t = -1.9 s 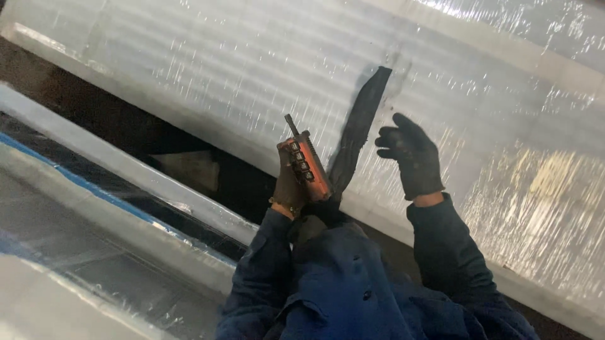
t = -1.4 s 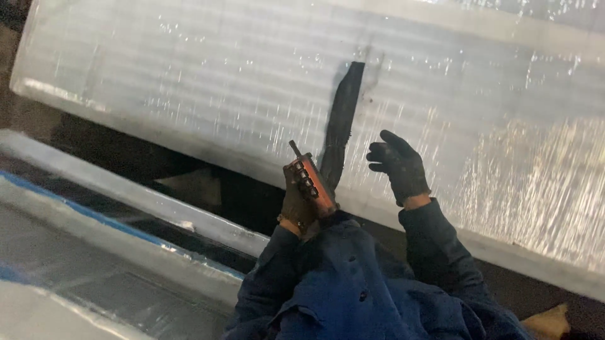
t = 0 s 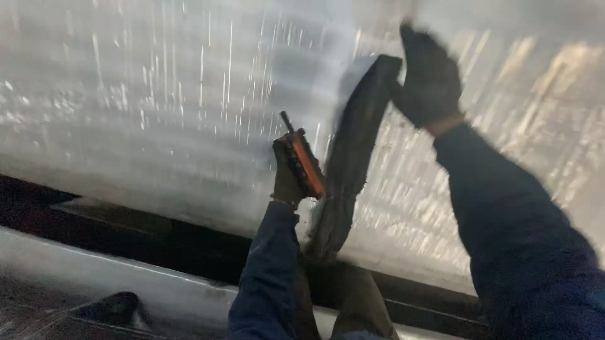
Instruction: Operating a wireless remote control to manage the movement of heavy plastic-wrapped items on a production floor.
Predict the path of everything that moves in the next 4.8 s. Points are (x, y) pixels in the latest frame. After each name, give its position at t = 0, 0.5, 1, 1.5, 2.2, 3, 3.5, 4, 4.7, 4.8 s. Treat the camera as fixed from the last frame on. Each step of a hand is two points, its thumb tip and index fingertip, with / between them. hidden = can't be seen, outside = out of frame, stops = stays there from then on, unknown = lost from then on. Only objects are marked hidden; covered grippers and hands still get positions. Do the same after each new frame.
orange wireless remote control: (302, 164) (338, 177) (323, 164) (272, 151) (304, 165) (237, 127) (240, 111) (240, 114) (182, 168) (191, 172)
black lifting sling strap: (353, 151) (353, 151) (369, 75) hidden hidden hidden hidden hidden hidden hidden
left hand: (276, 151)/(304, 144) (316, 162)/(329, 154) (308, 156)/(323, 157) (242, 132)/(259, 119) (298, 184)/(276, 146) (260, 160)/(207, 116) (257, 146)/(218, 108) (238, 145)/(229, 110) (190, 192)/(148, 138) (207, 199)/(174, 151)
right hand: (388, 80)/(407, 34) (321, 9)/outside (343, 127)/(346, 89) (341, 157)/(353, 125) (359, 187)/(343, 155) (312, 147)/(283, 125) (302, 124)/(283, 105) (305, 131)/(285, 111) (258, 151)/(174, 56) (257, 163)/(182, 76)

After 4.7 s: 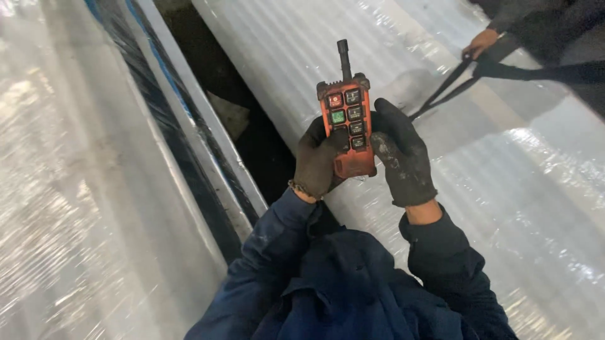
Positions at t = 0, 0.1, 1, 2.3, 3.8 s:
orange wireless remote control: (347, 127) (346, 131) (333, 161) (347, 163) (347, 163)
left hand: (341, 133)/(346, 114) (340, 141)/(344, 125) (331, 155)/(335, 154) (344, 161)/(345, 155) (344, 160)/(345, 155)
right hand: (374, 139)/(379, 105) (367, 144)/(374, 110) (345, 157)/(345, 140) (359, 164)/(362, 144) (358, 164)/(361, 145)

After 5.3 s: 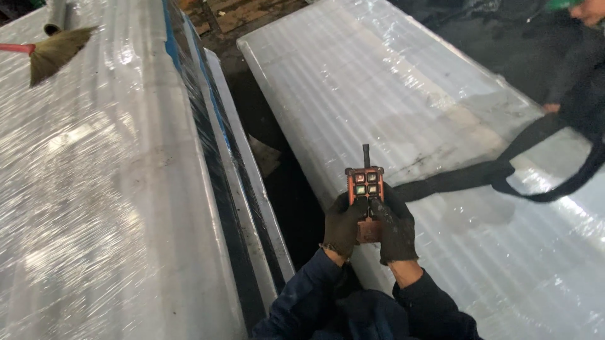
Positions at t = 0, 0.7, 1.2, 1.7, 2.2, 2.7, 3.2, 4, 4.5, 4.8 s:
orange wireless remote control: (366, 202) (361, 204) (357, 205) (340, 201) (344, 265) (367, 259) (353, 233) (357, 264) (371, 223) (383, 227)
black lifting sling strap: (468, 177) (468, 177) (468, 177) (468, 177) (468, 177) (403, 175) (403, 159) (496, 172) stops
left hand: (363, 201)/(363, 193) (357, 205)/(358, 195) (353, 207)/(354, 197) (333, 202)/(342, 196) (312, 281)/(315, 272) (318, 290)/(321, 284) (318, 293)/(323, 290) (346, 266)/(350, 268) (365, 222)/(369, 218) (378, 222)/(380, 211)
right hand: (378, 202)/(381, 184) (373, 206)/(378, 188) (371, 209)/(377, 189) (390, 220)/(394, 200) (423, 223)/(432, 211) (435, 217)/(428, 199) (396, 200)/(392, 188) (400, 213)/(404, 197) (450, 264)/(454, 256) (443, 244)/(443, 228)

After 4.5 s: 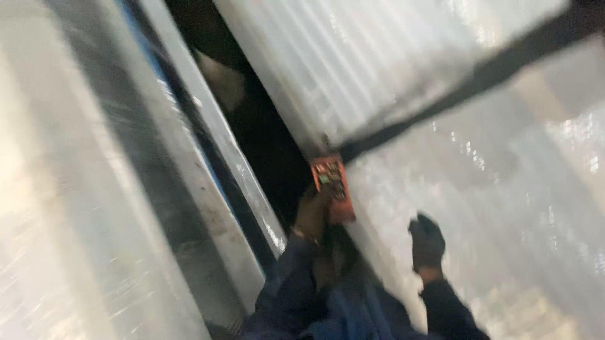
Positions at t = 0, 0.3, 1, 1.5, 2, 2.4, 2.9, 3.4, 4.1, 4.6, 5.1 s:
orange wireless remote control: (333, 188) (340, 199) (319, 182) (320, 176) (314, 169) (309, 183) (298, 180) (299, 188) (303, 191) stops
left hand: (326, 188)/(332, 182) (334, 195)/(339, 180) (316, 193)/(316, 171) (317, 187)/(318, 166) (310, 171)/(310, 153) (303, 179)/(301, 165) (289, 178)/(294, 163) (291, 188)/(292, 171) (297, 193)/(296, 173) (296, 195)/(296, 176) (300, 196)/(299, 179)
right hand: (412, 221)/(417, 213) (404, 210)/(407, 192) (360, 186)/(342, 159) (356, 174)/(341, 155) (350, 158)/(326, 147) (340, 161)/(316, 149) (345, 162)/(326, 152) (353, 172)/(338, 161) (351, 186)/(340, 179) (352, 191)/(340, 181) (352, 196)/(341, 185)

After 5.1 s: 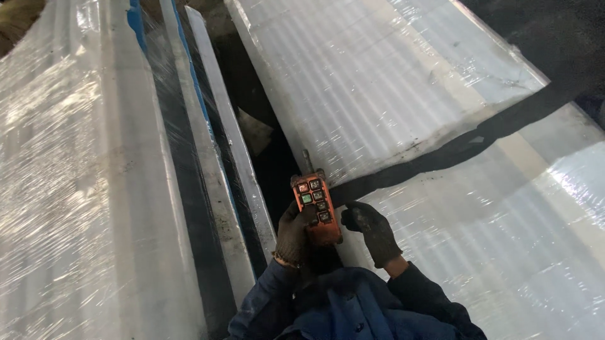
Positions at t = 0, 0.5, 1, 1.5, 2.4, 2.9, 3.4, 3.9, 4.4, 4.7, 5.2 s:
orange wireless remote control: (316, 208) (317, 210) (321, 211) (319, 213) (322, 214) (322, 208) (335, 208) (346, 209) (336, 210) stops
left hand: (310, 208)/(310, 195) (310, 212)/(312, 197) (313, 214)/(315, 199) (312, 216)/(313, 200) (317, 214)/(318, 200) (317, 210)/(318, 198) (329, 208)/(332, 195) (340, 209)/(344, 200) (330, 211)/(331, 199) stops
right hand: (359, 213)/(349, 204) (355, 217)/(346, 206) (353, 218)/(343, 209) (351, 219)/(342, 209) (353, 218)/(340, 210) (347, 209)/(335, 196) (356, 207)/(347, 198) (365, 210)/(357, 198) (359, 209)/(347, 197) stops

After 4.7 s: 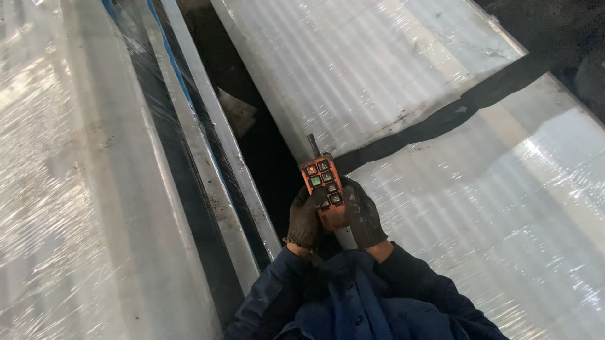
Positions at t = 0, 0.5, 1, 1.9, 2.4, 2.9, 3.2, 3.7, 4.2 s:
orange wireless remote control: (325, 192) (323, 191) (324, 191) (325, 187) (313, 202) (294, 230) (284, 212) (260, 207) (280, 212)
black lifting sling strap: (435, 124) (435, 124) (435, 124) (435, 124) (435, 124) (435, 124) (384, 138) (357, 152) (363, 162)
left hand: (321, 192)/(321, 181) (320, 191)/(320, 181) (319, 192)/(321, 181) (322, 191)/(322, 176) (305, 203)/(312, 195) (297, 234)/(306, 230) (274, 214)/(284, 210) (283, 211)/(293, 208) (285, 216)/(296, 215)
right hand: (349, 190)/(338, 180) (347, 191)/(337, 179) (347, 190)/(336, 179) (351, 192)/(341, 176) (367, 204)/(369, 187) (382, 190)/(387, 165) (355, 160)/(364, 149) (330, 184)/(328, 180) (326, 191)/(323, 183)

